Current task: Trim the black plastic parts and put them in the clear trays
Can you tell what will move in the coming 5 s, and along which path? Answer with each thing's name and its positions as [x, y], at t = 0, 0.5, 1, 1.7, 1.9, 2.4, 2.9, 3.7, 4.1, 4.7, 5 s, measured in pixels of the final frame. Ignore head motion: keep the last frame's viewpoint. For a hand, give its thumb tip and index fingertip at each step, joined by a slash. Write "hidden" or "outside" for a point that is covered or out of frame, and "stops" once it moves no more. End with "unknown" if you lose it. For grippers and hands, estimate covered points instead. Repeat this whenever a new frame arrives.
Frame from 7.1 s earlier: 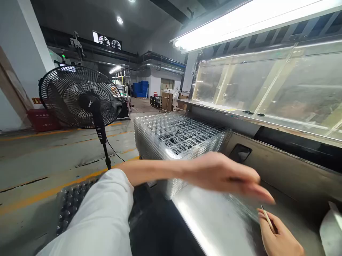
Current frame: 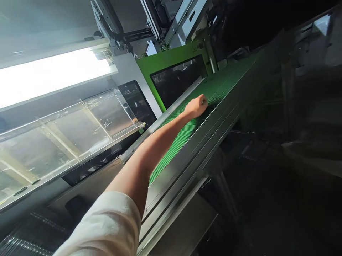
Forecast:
small trimming knife: hidden hidden hidden [90, 240] [89, 245] [93, 235] [93, 236] [89, 240] [87, 237] [88, 239] [82, 248]
small black plastic part: [204, 101] [202, 104] [51, 224] [84, 243] [83, 246] [84, 251] [86, 250] [83, 249] [86, 243] [84, 248] [70, 255]
left hand: [206, 104]/[207, 105] [205, 106]/[205, 108] [41, 220]/[62, 210] [75, 245]/[84, 241] [75, 244]/[84, 244] [84, 245]/[84, 247] [84, 245]/[88, 243] [80, 245]/[85, 244] [81, 246]/[93, 233] [81, 247]/[92, 238] [66, 249]/[79, 245]

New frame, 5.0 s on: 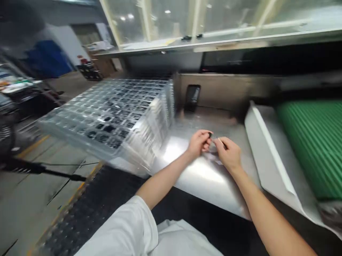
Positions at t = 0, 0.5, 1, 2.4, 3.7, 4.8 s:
small trimming knife: [220, 142] [221, 144] [218, 145] [226, 143] [232, 138] [221, 142]
small black plastic part: [209, 137] [210, 137] [216, 139] [211, 140] [217, 141] [208, 136]
left hand: [214, 133]/[212, 135] [215, 133]/[211, 133] [219, 138]/[215, 137] [219, 138]/[213, 139] [219, 140]/[219, 138] [212, 132]/[211, 133]
right hand: [215, 140]/[216, 147] [216, 140]/[217, 148] [212, 142]/[216, 148] [220, 139]/[217, 144] [219, 138]/[220, 141] [219, 140]/[216, 146]

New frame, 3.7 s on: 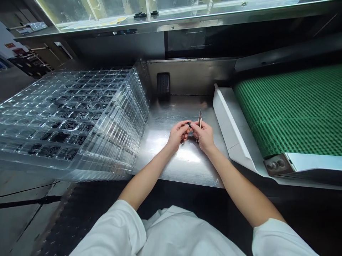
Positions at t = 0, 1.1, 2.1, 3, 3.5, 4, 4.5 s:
small trimming knife: [200, 121] [193, 126] [194, 128] [192, 128] [192, 129] [194, 127] [197, 127]
small black plastic part: [189, 126] [181, 123] [181, 123] [182, 124] [181, 124] [180, 124] [187, 130]
left hand: [190, 124]/[190, 123] [183, 119]/[182, 119] [183, 119]/[183, 119] [184, 120]/[184, 120] [183, 120]/[184, 119] [183, 120]/[184, 120] [191, 126]/[187, 131]
right hand: [190, 123]/[192, 125] [190, 125]/[189, 130] [189, 126]/[191, 131] [188, 126]/[190, 132] [188, 126]/[190, 131] [189, 125]/[190, 131] [191, 126]/[192, 127]

